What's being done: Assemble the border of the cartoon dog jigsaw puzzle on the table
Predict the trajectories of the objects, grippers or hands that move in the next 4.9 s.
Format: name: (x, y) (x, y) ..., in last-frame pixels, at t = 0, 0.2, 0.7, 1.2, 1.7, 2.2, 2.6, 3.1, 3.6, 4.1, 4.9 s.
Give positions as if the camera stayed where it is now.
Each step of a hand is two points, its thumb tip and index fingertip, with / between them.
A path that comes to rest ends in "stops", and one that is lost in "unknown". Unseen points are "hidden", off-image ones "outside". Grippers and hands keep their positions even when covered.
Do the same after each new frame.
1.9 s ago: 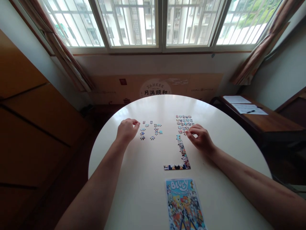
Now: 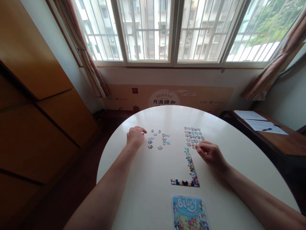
dark blue and purple puzzle piece: (150, 142) (150, 142) (149, 142) (144, 144) (168, 151) (175, 174) stops
left hand: (143, 133)/(146, 134) (149, 137)/(150, 137) (148, 143)/(151, 143) (142, 146)/(144, 145) (169, 155)/(168, 154) (176, 176)/(173, 172) (175, 176)/(175, 175) (174, 176)/(176, 177) (174, 171)/(169, 169) (171, 184)/(166, 179) (174, 178)/(165, 176)
right hand: (196, 147)/(203, 155) (196, 147)/(203, 155) (196, 146)/(202, 155) (196, 147)/(204, 156) (189, 164)/(197, 172) (187, 184)/(183, 185) (188, 185)/(182, 187) (189, 184)/(182, 187) (188, 186)/(183, 187) (197, 157)/(192, 156) (196, 160)/(191, 161)

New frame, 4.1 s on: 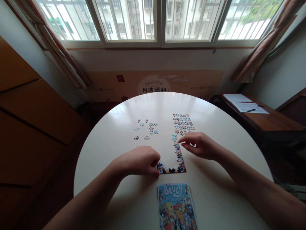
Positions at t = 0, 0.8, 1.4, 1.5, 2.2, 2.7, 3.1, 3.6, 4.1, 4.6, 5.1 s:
light blue puzzle piece: (155, 125) (155, 125) (155, 125) (155, 125) (155, 125) (155, 125) (155, 125) (154, 124) (154, 123) (167, 121) (170, 135)
left hand: (157, 176)/(151, 171) (160, 169)/(150, 169) (163, 162)/(150, 164) (165, 156)/(150, 159) (157, 136)/(145, 144) (123, 115)/(128, 120) (128, 117)/(132, 118) (152, 120)/(154, 119) (152, 123)/(154, 124) (166, 124)/(165, 124) (167, 136)/(170, 136)
right hand: (184, 145)/(179, 145) (182, 148)/(177, 150) (183, 148)/(178, 148) (183, 147)/(179, 147) (183, 143)/(178, 144) (185, 137)/(181, 137) (187, 136)/(182, 136) (180, 143)/(174, 142) (181, 138)/(176, 140) (182, 138)/(177, 142) (180, 140)/(177, 145)

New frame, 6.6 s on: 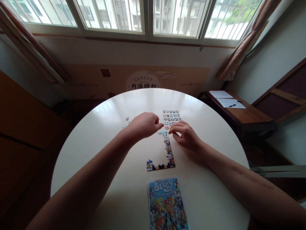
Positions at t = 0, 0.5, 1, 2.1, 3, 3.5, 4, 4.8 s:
left hand: (163, 126)/(154, 131) (146, 164)/(133, 165) (147, 174)/(138, 171) (124, 124)/(127, 124) (129, 125)/(132, 124) (130, 127)/(132, 127) (131, 128)/(132, 127) (128, 125)/(132, 123)
right hand: (174, 132)/(169, 135) (175, 131)/(169, 131) (179, 126)/(173, 126) (180, 125)/(175, 125) (179, 126)/(174, 126) (177, 128)/(172, 128) (175, 129)/(169, 130) (174, 131)/(168, 131)

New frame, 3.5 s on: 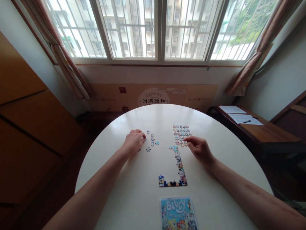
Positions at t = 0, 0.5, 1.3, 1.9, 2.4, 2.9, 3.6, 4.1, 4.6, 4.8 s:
light blue puzzle piece: hidden hidden hidden (150, 138) (152, 138) (165, 150) stops
left hand: (143, 139)/(145, 139) (144, 140)/(145, 139) (143, 137)/(146, 136) (149, 139)/(153, 138) (151, 139)/(152, 140) (165, 150)/(164, 153) (160, 145)/(167, 146) (160, 148)/(164, 149) (164, 150)/(165, 150) (163, 149)/(165, 150)
right hand: (189, 142)/(183, 142) (187, 144)/(181, 144) (185, 146)/(179, 145) (181, 143)/(176, 142) (178, 146)/(172, 147) (177, 149)/(172, 150) (177, 149)/(172, 150) stops

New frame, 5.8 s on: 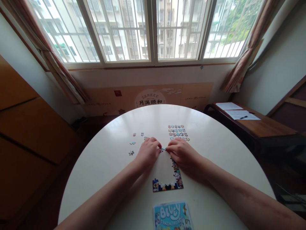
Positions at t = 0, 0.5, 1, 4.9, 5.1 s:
light blue puzzle piece: (132, 143) (132, 143) (132, 143) (148, 141) (157, 148)
left hand: (159, 149)/(162, 150) (161, 148)/(163, 149) (160, 150)/(164, 151) (146, 142)/(147, 142) (155, 148)/(157, 147)
right hand: (169, 151)/(166, 154) (168, 152)/(166, 155) (169, 151)/(165, 154) (192, 180)/(195, 181) (172, 151)/(170, 149)

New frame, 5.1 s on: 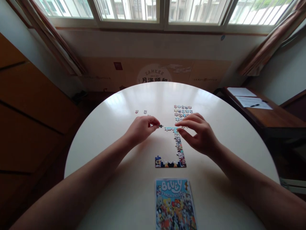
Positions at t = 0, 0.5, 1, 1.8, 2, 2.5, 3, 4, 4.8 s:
left hand: (157, 126)/(160, 126) (159, 128)/(163, 128) (158, 126)/(161, 127) (161, 127)/(162, 129) (158, 125)/(161, 126) (143, 117)/(147, 117) (152, 125)/(154, 125) (152, 126)/(156, 123) (155, 122)/(156, 125)
right hand: (178, 130)/(175, 128) (172, 132)/(169, 128) (169, 134)/(165, 130) (168, 135)/(165, 130) (167, 135)/(165, 130) (168, 134)/(165, 129) (170, 131)/(166, 129) (169, 133)/(165, 129) (168, 133)/(164, 130)

